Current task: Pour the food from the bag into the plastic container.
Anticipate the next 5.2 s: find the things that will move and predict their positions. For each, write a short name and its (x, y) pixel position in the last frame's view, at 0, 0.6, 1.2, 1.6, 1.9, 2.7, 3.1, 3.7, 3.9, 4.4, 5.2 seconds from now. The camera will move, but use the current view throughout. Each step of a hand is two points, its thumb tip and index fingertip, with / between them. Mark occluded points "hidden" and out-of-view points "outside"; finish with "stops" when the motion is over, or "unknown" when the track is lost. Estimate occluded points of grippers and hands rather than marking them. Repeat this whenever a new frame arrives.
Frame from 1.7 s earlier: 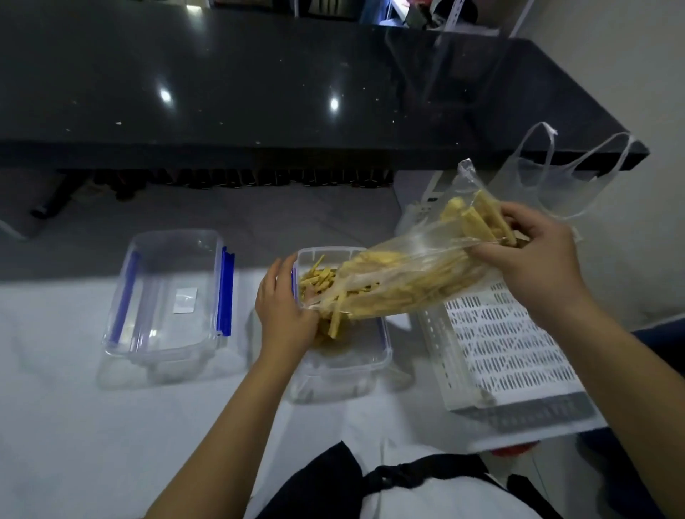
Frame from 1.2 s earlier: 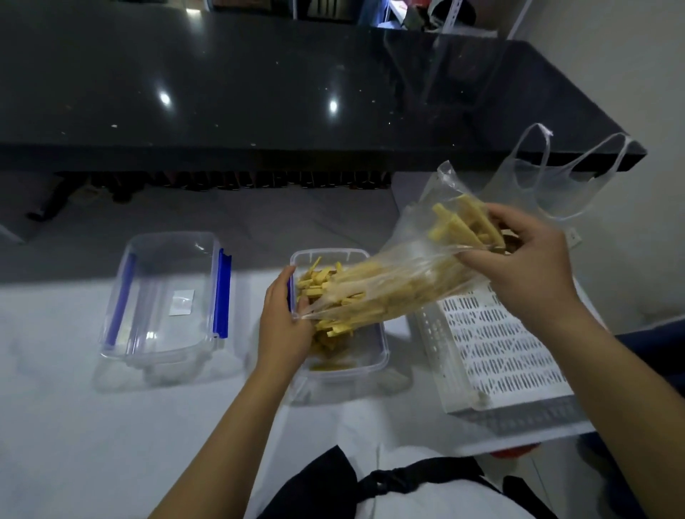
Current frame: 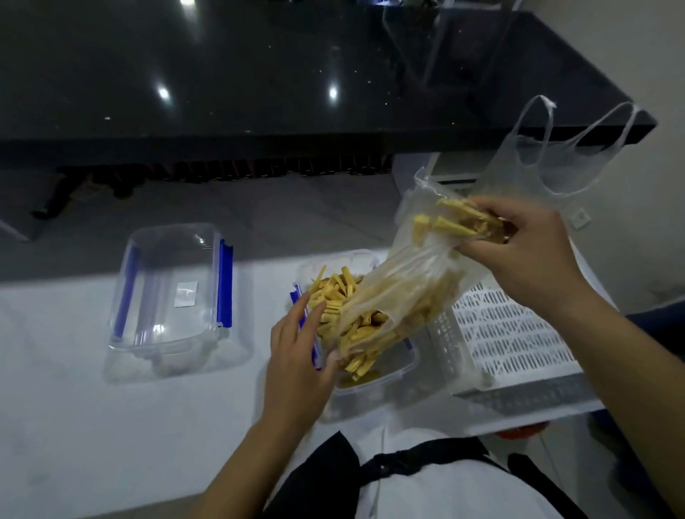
clear plastic bag for yellow sticks: (412, 278) (402, 281) (396, 273) (397, 281) (396, 274) (392, 262) (389, 259) (396, 233) (389, 243) (383, 228) (377, 175)
clear plastic container with blue latches: (353, 326) (356, 334) (364, 341) stops
left hand: (343, 345)/(323, 298) (305, 272)/(315, 263) (297, 315)/(293, 295) (363, 279)/(357, 222) (378, 250)/(382, 237) (363, 251)/(368, 229) (330, 227)/(339, 216) (352, 245)/(361, 240) (349, 251)/(356, 251) (327, 244)/(340, 237) (303, 202)/(316, 195)
right hand: (453, 244)/(450, 206) (435, 261)/(433, 237) (431, 258)/(420, 218) (429, 268)/(411, 234) (440, 257)/(427, 223) (456, 256)/(447, 250) (487, 234)/(476, 223) (441, 264)/(433, 266) (437, 274)/(431, 274) (441, 256)/(433, 260) (455, 213)/(445, 218)

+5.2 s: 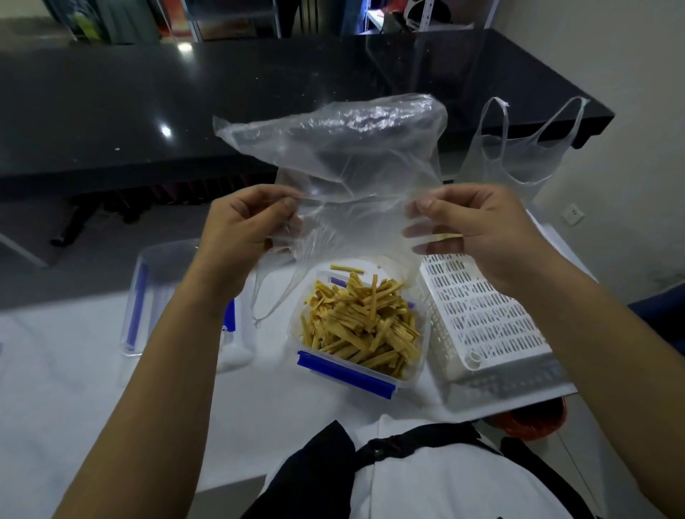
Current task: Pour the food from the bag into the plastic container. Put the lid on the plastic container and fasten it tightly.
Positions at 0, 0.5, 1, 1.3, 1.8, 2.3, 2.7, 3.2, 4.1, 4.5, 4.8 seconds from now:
clear plastic bag for yellow sticks: (353, 177) (376, 172) (499, 229) (549, 289) (512, 299) (526, 292) stops
clear plastic container with blue latches: (359, 334) (359, 334) (359, 334) (359, 334) (359, 334) (359, 334) (366, 333) (332, 358) (288, 378) (292, 370) (291, 368)
yellow food stick: hidden hidden hidden hidden (398, 290) (398, 290) (398, 290) (398, 290) (398, 290) (398, 290) (386, 299)
left hand: (289, 203)/(299, 196) (308, 198)/(315, 195) (434, 236)/(445, 223) (512, 292)/(508, 252) (509, 318)/(494, 284) (381, 354)/(333, 332) (390, 365)/(336, 350) (311, 399)/(286, 356) (249, 411)/(244, 359) (252, 408)/(248, 357) (252, 406)/(246, 355)
right hand: (420, 200)/(412, 205) (442, 197)/(442, 197) (569, 225)/(573, 234) (589, 267)/(612, 248) (548, 302)/(526, 278) (478, 295)/(448, 262) (401, 301)/(376, 263) (367, 289)/(354, 323) (331, 351)/(318, 364) (363, 320)/(385, 289) (377, 314)/(386, 323)

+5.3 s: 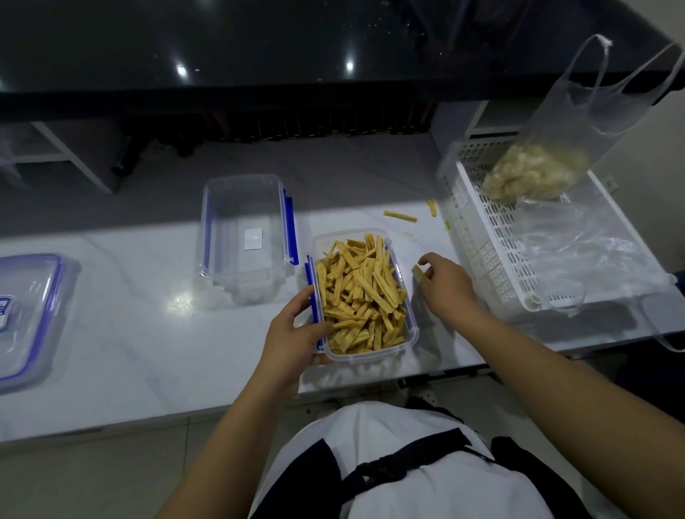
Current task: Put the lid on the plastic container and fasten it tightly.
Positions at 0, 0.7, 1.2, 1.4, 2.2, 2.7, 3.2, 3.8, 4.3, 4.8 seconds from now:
small yellow food fragment: (447, 226) (447, 226) (447, 226) (447, 226) (447, 226) (447, 226) (429, 243) (408, 263) hidden hidden
left hand: (331, 326)/(319, 282) (311, 300)/(311, 276) (325, 332)/(303, 294) (325, 332)/(303, 295) (329, 331)/(308, 282) (329, 330)/(306, 282) (329, 329)/(306, 281) (329, 330)/(306, 284) (327, 331)/(306, 288) (258, 359)/(220, 318)
right hand: (419, 270)/(419, 264) (413, 224)/(425, 202) (404, 208)/(405, 207) (414, 214)/(397, 209) (375, 255)/(369, 230) (429, 231)/(430, 224) (435, 246)/(432, 254) (408, 262)/(407, 257) (385, 254)/(380, 241) (348, 272)/(335, 228)

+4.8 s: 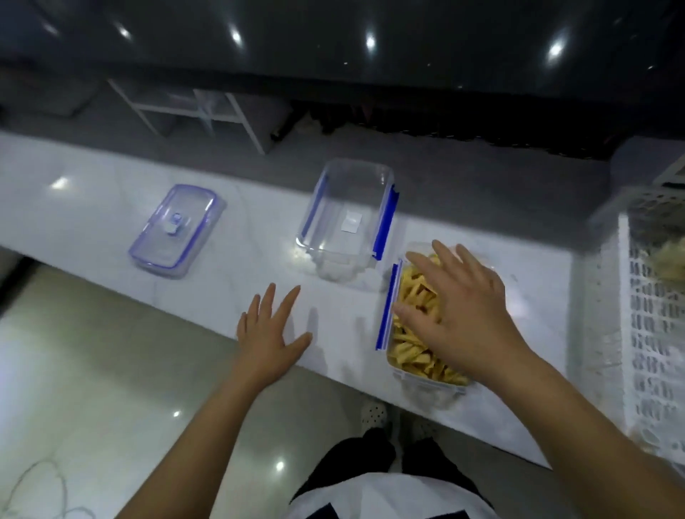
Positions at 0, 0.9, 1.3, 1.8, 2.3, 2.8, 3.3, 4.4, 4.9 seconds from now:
clear plastic container with blue latches: (430, 321) (430, 321) (430, 321) (430, 321) (430, 321) (438, 315) (441, 304) (453, 321) (456, 314)
clear lid with blue rim and label: (175, 226) (170, 224) (183, 234) (375, 328) (440, 312) (442, 307) (445, 296) (456, 311) (460, 305)
left hand: (309, 333)/(294, 286) (195, 253)/(164, 204) (213, 272)/(176, 205) (335, 327)/(329, 278) (406, 305)/(400, 274) (402, 297)/(403, 271) (408, 281)/(420, 259) (418, 291)/(421, 261) (426, 287)/(423, 261)
right hand: (397, 299)/(410, 249) (273, 335)/(286, 293) (248, 311)/(267, 281) (404, 347)/(446, 307) (476, 319)/(479, 296) (479, 307)/(478, 296) (481, 319)/(474, 298) (498, 315)/(500, 297) (473, 309)/(495, 291)

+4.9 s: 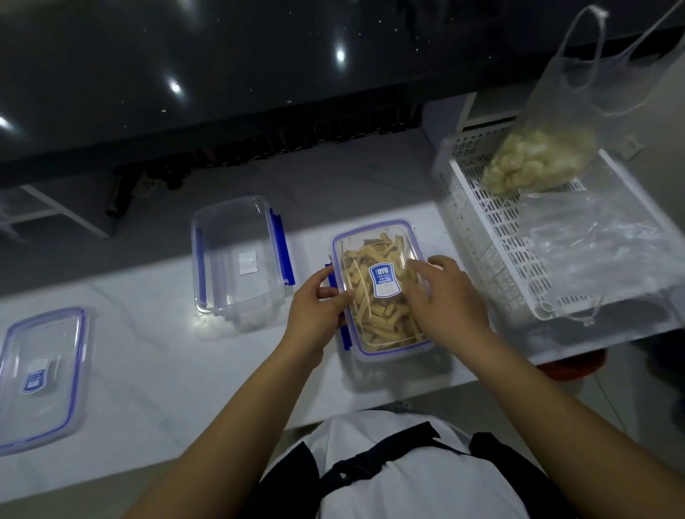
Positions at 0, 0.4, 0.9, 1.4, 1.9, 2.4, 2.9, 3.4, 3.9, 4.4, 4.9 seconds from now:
clear plastic container with blue latches: (385, 294) (391, 298) (394, 294) (395, 297) (391, 298) (380, 302) (382, 311) (363, 333) (361, 328) (357, 318) (344, 295)
clear lid with blue rim and label: (385, 286) (396, 286) (430, 332) (425, 297) (399, 287) (383, 295) (381, 303) (360, 324) (358, 321) (356, 311) (341, 287)
left hand: (350, 285)/(336, 264) (334, 318)/(323, 289) (363, 325)/(355, 298) (359, 327)/(351, 296) (355, 321)/(339, 291) (359, 315)/(331, 276) (355, 322)/(327, 283) (330, 348)/(303, 310) (334, 376)/(307, 332) (334, 349)/(308, 315) (322, 317)/(299, 291)
right hand: (397, 283)/(405, 259) (365, 336)/(401, 258) (404, 397)/(423, 305) (390, 356)/(426, 270) (380, 318)/(393, 270) (371, 333)/(382, 284) (411, 315)/(431, 280) (403, 336)/(404, 301) (380, 386)/(383, 312) (392, 339)/(395, 288) (380, 307)/(385, 261)

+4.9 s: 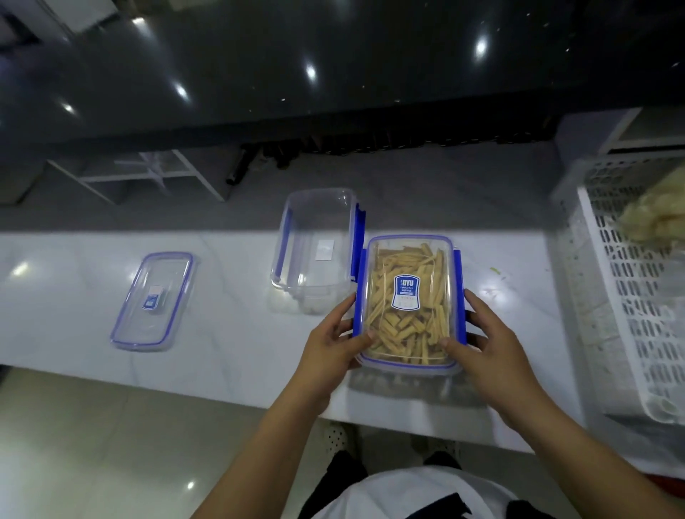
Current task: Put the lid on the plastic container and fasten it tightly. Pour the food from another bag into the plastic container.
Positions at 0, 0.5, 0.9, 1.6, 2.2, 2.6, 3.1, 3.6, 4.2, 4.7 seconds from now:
plastic bag of peeled garlic: (658, 209) (658, 209) (658, 209) (658, 209) outside outside outside (430, 407) (399, 253) (411, 218)
left hand: (375, 326)/(361, 292) (336, 333)/(342, 317) (410, 332)/(419, 290) outside outside outside unknown
right hand: (439, 335)/(458, 288) (435, 331)/(455, 290) (453, 337)/(495, 282) outside outside outside outside (489, 428)/(438, 415) (409, 259)/(426, 233) (424, 198)/(437, 170)

